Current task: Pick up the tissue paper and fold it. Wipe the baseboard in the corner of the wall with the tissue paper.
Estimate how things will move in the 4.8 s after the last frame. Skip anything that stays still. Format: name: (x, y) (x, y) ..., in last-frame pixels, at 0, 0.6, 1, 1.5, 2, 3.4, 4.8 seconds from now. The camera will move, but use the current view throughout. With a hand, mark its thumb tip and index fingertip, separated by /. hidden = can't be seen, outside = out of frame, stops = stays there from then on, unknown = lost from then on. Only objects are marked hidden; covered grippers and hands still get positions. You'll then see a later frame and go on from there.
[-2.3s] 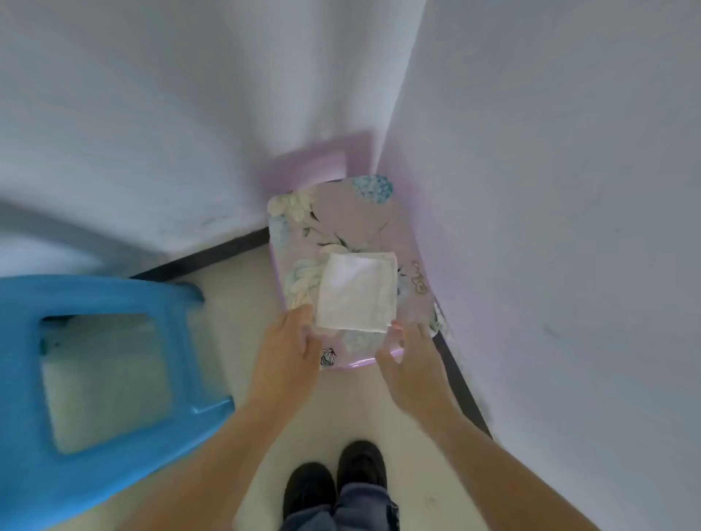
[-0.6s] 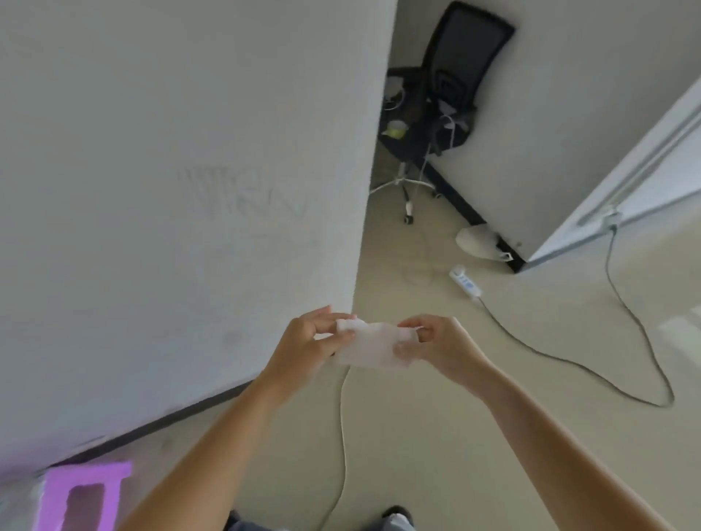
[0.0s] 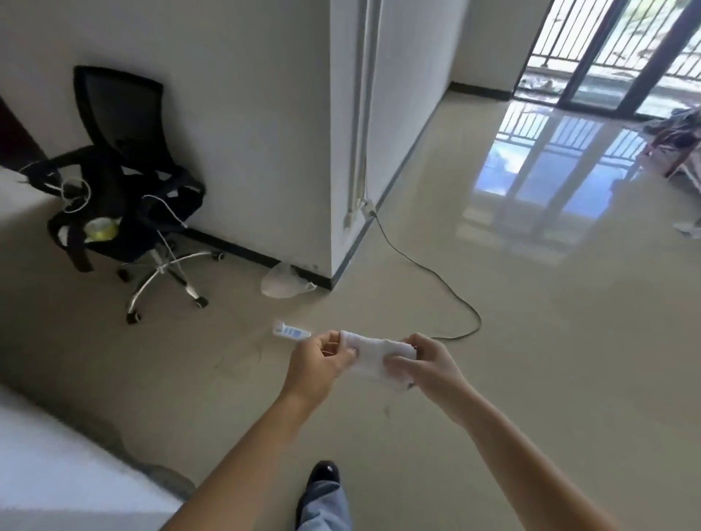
white tissue paper: (375, 357) (462, 220) (482, 166) (438, 155) (389, 211) (336, 281) (341, 276)
left hand: (355, 354)/(357, 350) (458, 207)/(460, 202) (478, 171)/(484, 161) (431, 151)/(431, 151) (372, 219)/(370, 221) (332, 267)/(335, 275) (340, 270)/(330, 275)
right hand: (388, 368)/(397, 366) (464, 224)/(464, 236) (483, 161)/(474, 166) (440, 153)/(436, 157) (391, 208)/(392, 211) (339, 282)/(335, 280) (345, 277)/(339, 278)

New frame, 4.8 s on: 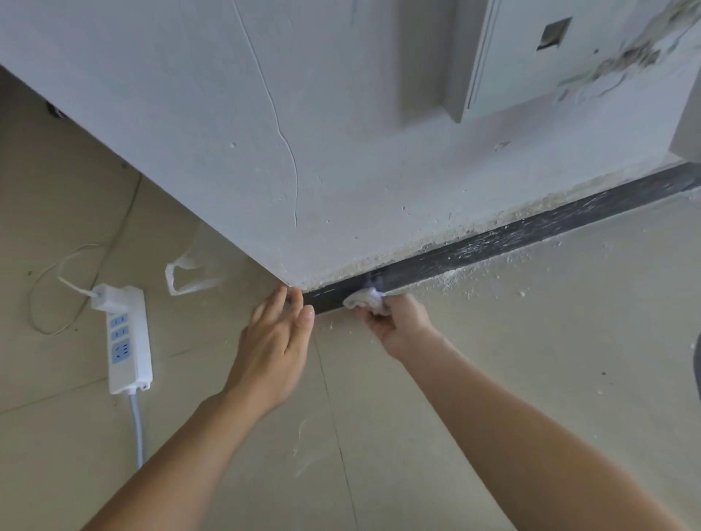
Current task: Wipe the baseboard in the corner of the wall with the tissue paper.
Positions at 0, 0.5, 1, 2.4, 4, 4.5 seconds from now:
white tissue paper: (366, 301) (320, 313) (451, 279) (385, 290) (429, 277) (420, 298)
left hand: (308, 306)/(297, 284) (296, 300)/(300, 281) (308, 330)/(298, 282) (310, 346)/(299, 281) (386, 259)/(426, 227) (366, 258)/(419, 228)
right hand: (374, 315)/(357, 302) (330, 316)/(313, 313) (457, 279)/(439, 278) (391, 300)/(378, 292) (438, 275)/(435, 264) (434, 300)/(416, 291)

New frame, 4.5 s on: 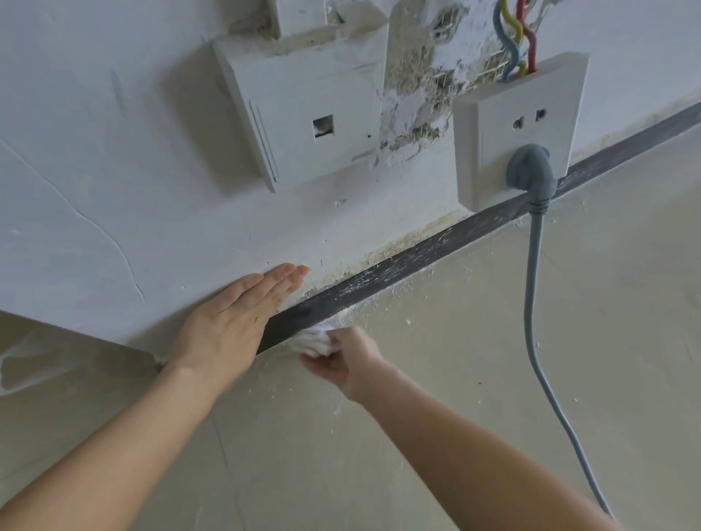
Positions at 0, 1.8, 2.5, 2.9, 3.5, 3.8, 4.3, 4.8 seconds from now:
white tissue paper: (314, 342) (437, 273) (389, 294) (415, 281) (393, 275) (456, 251) (470, 247) (436, 259)
left hand: (252, 311)/(296, 276) (249, 314)/(295, 277) (248, 314)/(292, 275) (255, 324)/(293, 286) (251, 325)/(295, 283) stops
right hand: (327, 342)/(310, 336) (438, 275)/(436, 271) (395, 291)/(386, 288) (418, 280)/(417, 273) (403, 275)/(404, 272) (460, 260)/(460, 255) (467, 250)/(466, 246) (441, 264)/(439, 256)

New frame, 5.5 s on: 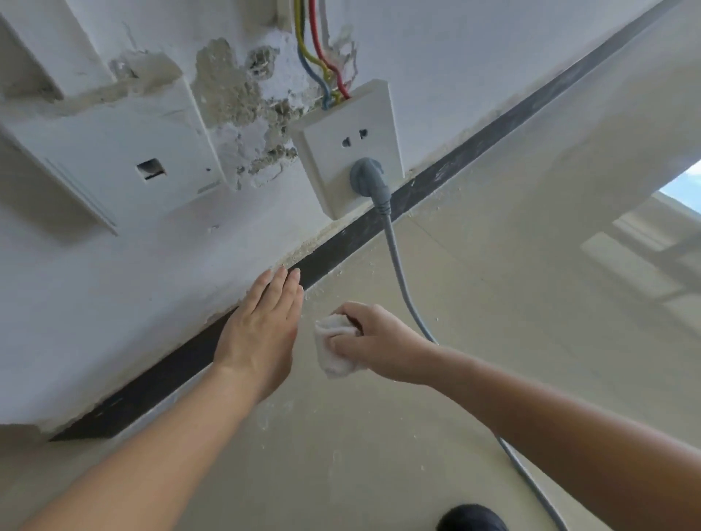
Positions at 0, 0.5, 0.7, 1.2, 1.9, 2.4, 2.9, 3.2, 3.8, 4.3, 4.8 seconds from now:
white tissue paper: (336, 345) (546, 193) (585, 129) (476, 156) (406, 259) (384, 254) (327, 278) (354, 248) (359, 226) (345, 254) (347, 277)
left hand: (281, 324)/(297, 272) (430, 280)/(425, 292) (463, 132)/(461, 148) (428, 75)/outside (435, 173)/(410, 130) (379, 185)/(379, 123) (392, 188)/(375, 135) (375, 187)/(368, 128) (369, 189)/(366, 126) (371, 195)/(362, 128) (387, 193)/(370, 126)
right hand: (337, 337)/(336, 338) (537, 185)/(543, 187) (579, 116)/(588, 118) (476, 148)/(485, 148) (399, 252)/(404, 255) (389, 248)/(382, 253) (331, 275)/(319, 278) (363, 251)/(350, 246) (366, 227)/(351, 227) (356, 248)/(343, 254) (351, 269)/(341, 275)

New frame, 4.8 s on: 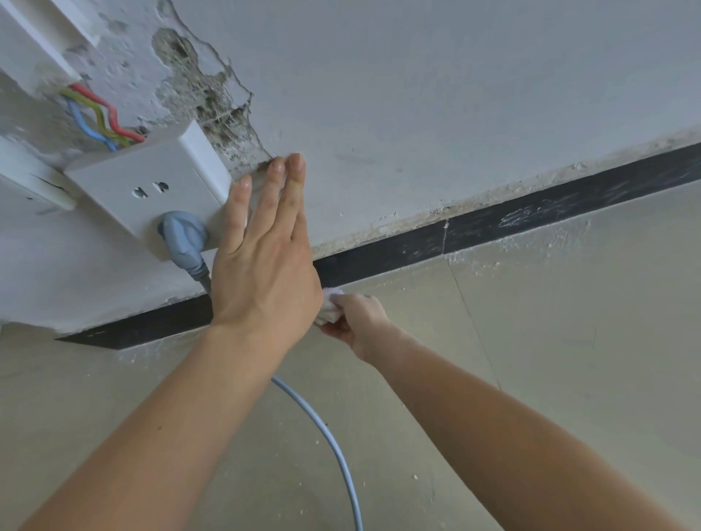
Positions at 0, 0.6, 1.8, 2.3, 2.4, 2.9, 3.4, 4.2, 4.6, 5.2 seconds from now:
white tissue paper: (329, 307) (444, 262) (409, 249) (376, 265) (391, 250) (496, 265) (433, 282) (429, 261) (551, 223) (564, 207)
left hand: (309, 249)/(304, 160) (331, 251)/(320, 168) (321, 221)/(369, 128) (327, 219)/(364, 131) (331, 219)/(364, 130) (394, 217)/(368, 131) (419, 182)/(422, 79) (412, 182)/(420, 81) (410, 184)/(421, 80) (412, 184)/(426, 81)
right hand: (331, 302)/(327, 301) (450, 265)/(442, 259) (422, 252)/(406, 246) (386, 265)/(375, 262) (402, 254)/(386, 248) (509, 255)/(493, 260) (441, 282)/(432, 281) (439, 260)/(429, 259) (559, 223)/(554, 221) (572, 207)/(564, 206)

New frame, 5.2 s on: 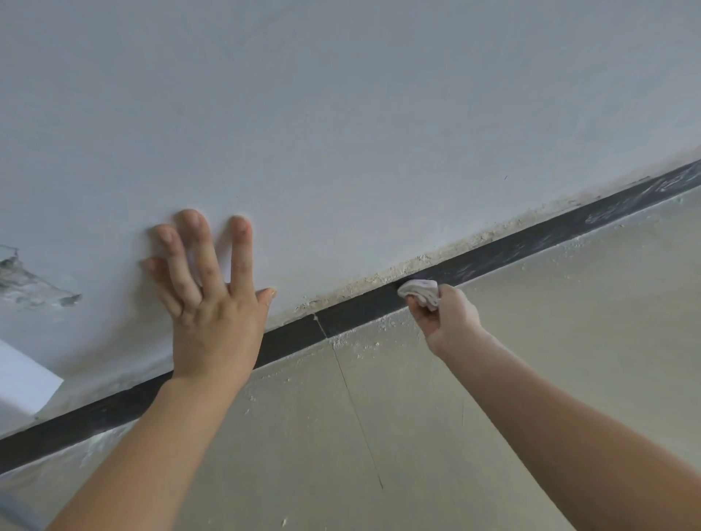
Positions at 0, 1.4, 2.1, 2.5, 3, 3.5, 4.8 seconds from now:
white tissue paper: (419, 292) (349, 319) (376, 313) (477, 280) (433, 284) (398, 311) (538, 263)
left hand: (266, 288)/(235, 217) (261, 290)/(233, 218) (369, 259)/(423, 213) (363, 252)/(418, 207) stops
right hand: (427, 292)/(418, 292) (356, 321)/(345, 314) (384, 315)/(373, 311) (486, 284)/(495, 280) (445, 276)/(447, 273) (406, 307)/(396, 304) (550, 262)/(547, 259)

